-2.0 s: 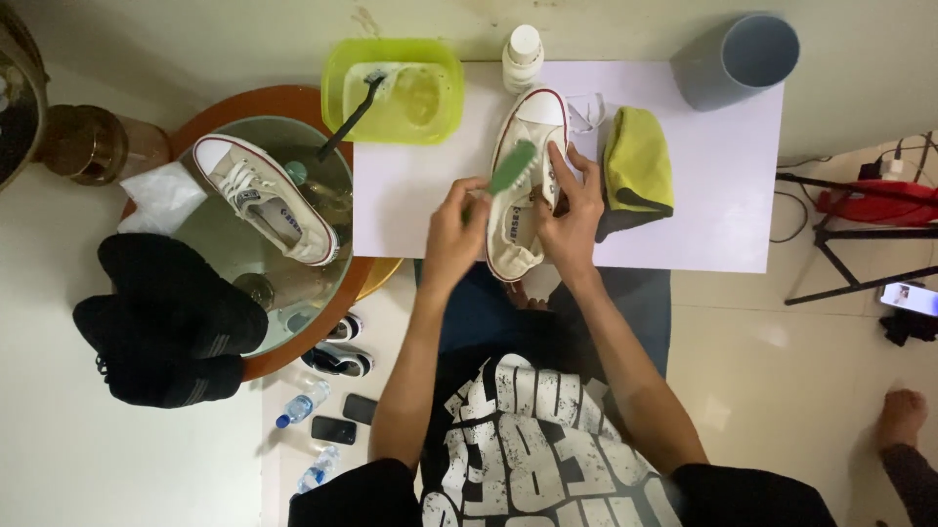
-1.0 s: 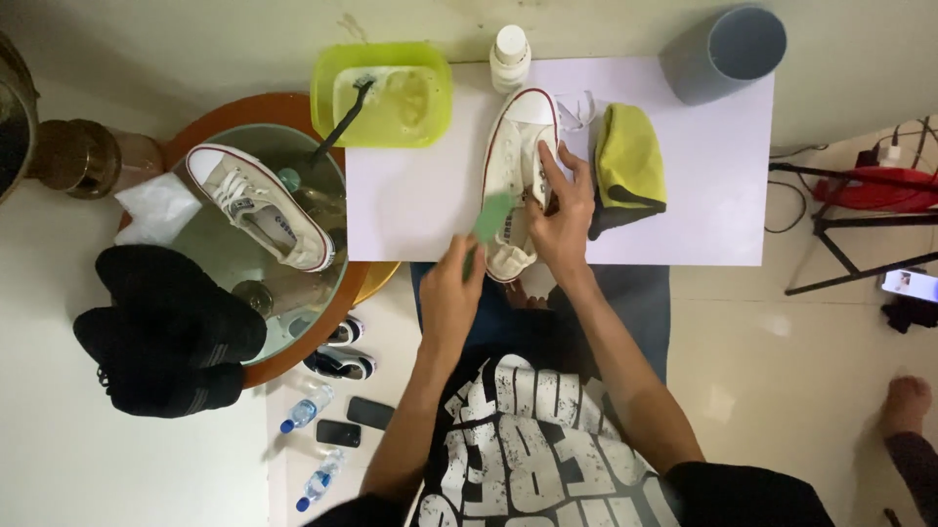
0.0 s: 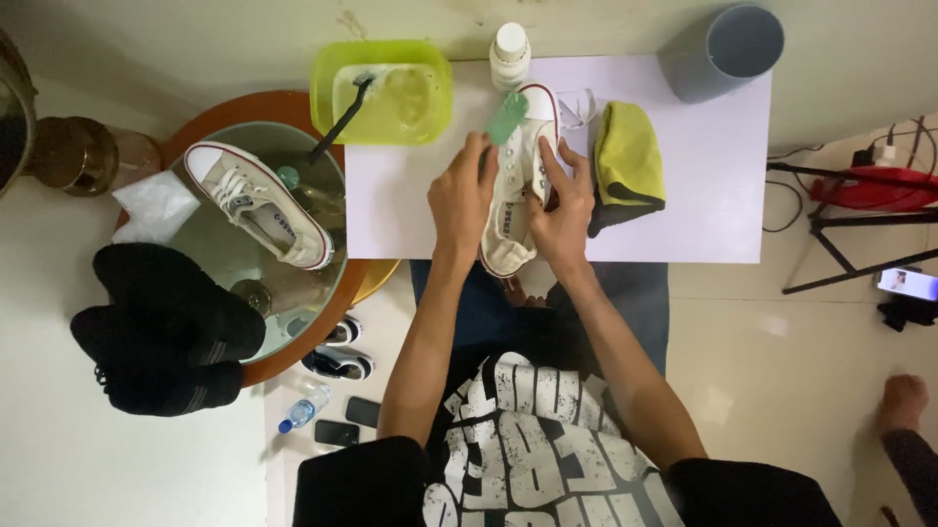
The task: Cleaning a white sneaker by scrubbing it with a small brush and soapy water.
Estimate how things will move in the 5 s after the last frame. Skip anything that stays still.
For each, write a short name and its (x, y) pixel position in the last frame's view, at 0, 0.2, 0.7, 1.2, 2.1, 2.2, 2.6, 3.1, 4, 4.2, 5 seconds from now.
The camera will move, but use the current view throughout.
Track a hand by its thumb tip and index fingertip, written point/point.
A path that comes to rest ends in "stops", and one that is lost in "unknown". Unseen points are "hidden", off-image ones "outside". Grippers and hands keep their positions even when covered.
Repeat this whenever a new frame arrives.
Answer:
green scrub brush: (498, 130) (497, 171) (498, 144) (487, 214) (497, 129) (496, 153) (501, 170) (483, 230) (498, 154) (491, 146) (479, 198)
left hand: (496, 150)/(490, 150) (490, 190)/(482, 188) (493, 162)/(487, 162) (482, 230)/(478, 228) (495, 148)/(487, 151) (491, 170)/(483, 173) (497, 187)/(489, 188) (482, 244)/(473, 248) (494, 170)/(484, 173) (489, 162)/(478, 166) (479, 220)/(469, 220)

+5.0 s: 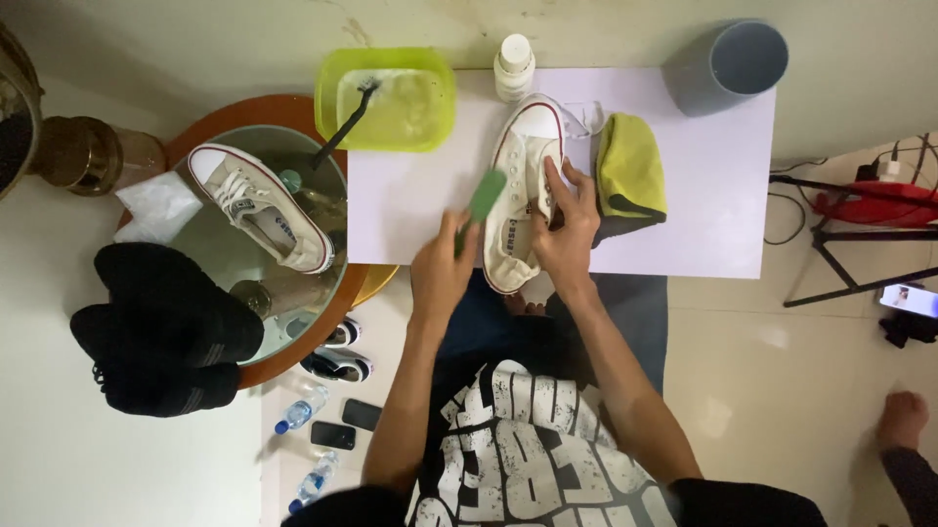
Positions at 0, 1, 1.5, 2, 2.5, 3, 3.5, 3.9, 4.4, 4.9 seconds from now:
green scrub brush: (479, 206) (505, 154) (487, 219) (483, 206) (498, 161) (507, 139) (485, 191) (488, 179) (499, 164) (487, 173)
left hand: (479, 228)/(469, 228) (504, 173)/(496, 177) (483, 235)/(474, 242) (482, 221)/(472, 222) (496, 179)/(487, 181) (504, 159)/(494, 165) (475, 205)/(470, 198) (478, 190)/(476, 206) (493, 177)/(487, 192) (476, 181)/(470, 198)
right hand: (539, 202)/(549, 158) (534, 204)/(543, 159) (529, 205)/(541, 160) (532, 204)/(547, 154) (535, 206)/(549, 156) (533, 203)/(548, 153) (544, 206)/(536, 153) (533, 182)/(540, 131) stops

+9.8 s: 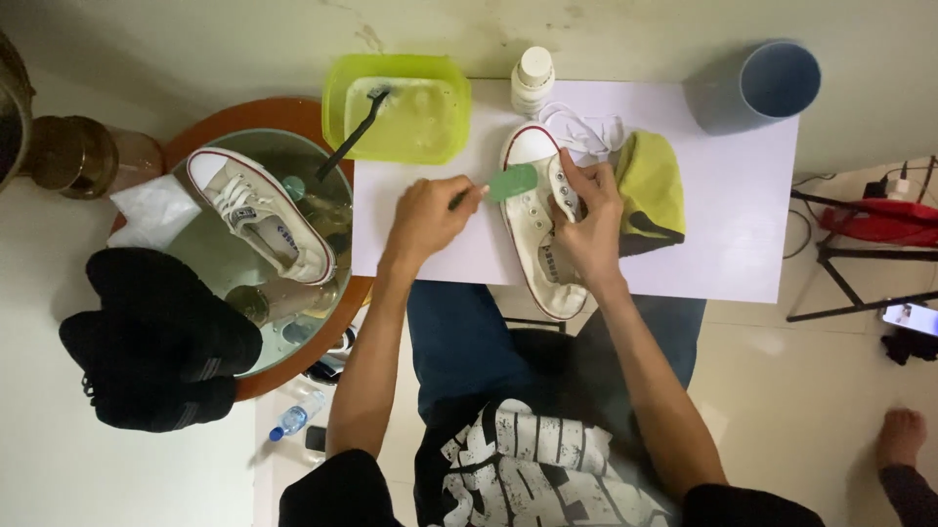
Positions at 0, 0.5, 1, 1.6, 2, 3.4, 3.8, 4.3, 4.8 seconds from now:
green scrub brush: (497, 186) (505, 221) (503, 203) (491, 186) (407, 121) (433, 131) stops
yellow-green and gray cloth: (651, 190) (651, 190) (651, 190) (651, 190) (651, 190) (651, 190) (643, 192) (538, 273) (546, 257)
left hand: (479, 196)/(474, 212) (479, 229)/(483, 245) (478, 214)/(483, 220) (471, 192)/(473, 210) (395, 153)/(395, 136) (390, 162)/(372, 134) (562, 216)/(557, 181) (540, 289)/(538, 238) (542, 259)/(550, 234)
right hand: (551, 194)/(565, 149) (553, 197)/(565, 150) (552, 196)/(565, 149) (551, 193)/(566, 147) (552, 195)/(565, 150) (633, 167)/(670, 119) (639, 197)/(666, 138) (557, 210)/(575, 156) (563, 212)/(571, 164)

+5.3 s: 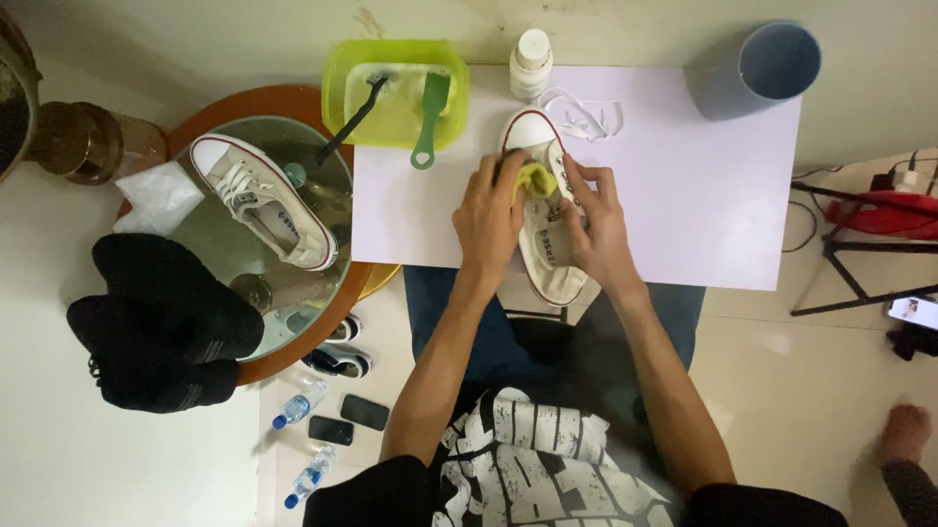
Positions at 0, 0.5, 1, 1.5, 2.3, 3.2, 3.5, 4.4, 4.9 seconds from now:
green scrub brush: (431, 117) (431, 117) (431, 117) (431, 117) (431, 117) (428, 112) (427, 113) (418, 103) (414, 100)
yellow-green and gray cloth: (535, 180) (539, 178) (545, 222) (552, 99) (548, 237) (652, 175) stops
left hand: (516, 184)/(524, 154) (527, 191)/(523, 161) (533, 232)/(538, 198) (541, 113)/(542, 77) (545, 247)/(534, 207) (434, 148)/(417, 113) (426, 149)/(419, 113) (414, 143)/(403, 111) (410, 146)/(404, 113)
right hand: (566, 200)/(569, 155) (569, 191)/(571, 154) (581, 188)/(571, 156) (576, 187)/(569, 162) (583, 185)/(571, 158) (541, 188)/(569, 127) (548, 188)/(562, 135) (557, 178)/(571, 139) (555, 177)/(571, 137)

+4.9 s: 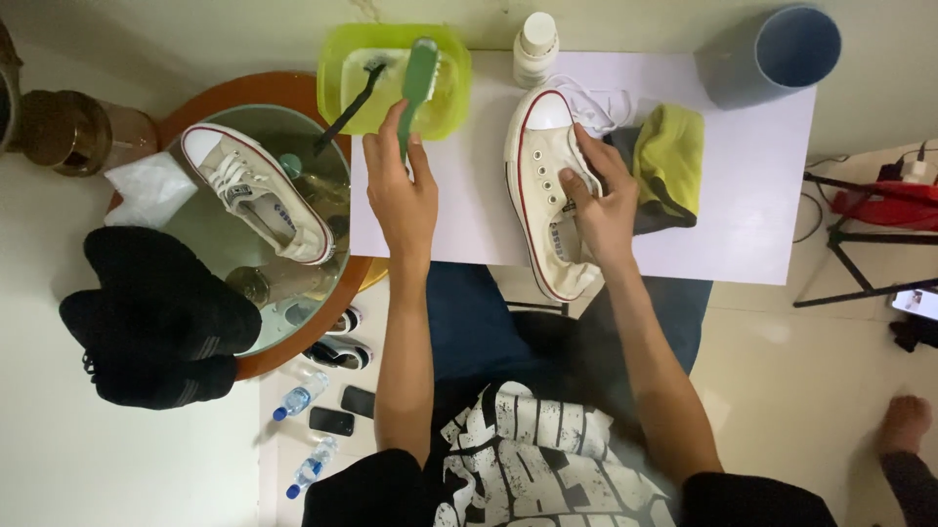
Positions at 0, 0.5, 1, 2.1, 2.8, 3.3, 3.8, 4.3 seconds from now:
green scrub brush: (415, 88) (428, 96) (497, 191) (515, 190) (503, 237) (510, 167) (511, 165) (503, 243)
left hand: (410, 136)/(404, 102) (421, 145)/(416, 113) (496, 228)/(488, 195) (509, 226)/(504, 182) (497, 274)/(492, 238) (502, 207)/(497, 168) (503, 205)/(498, 167) (502, 279)/(492, 243)

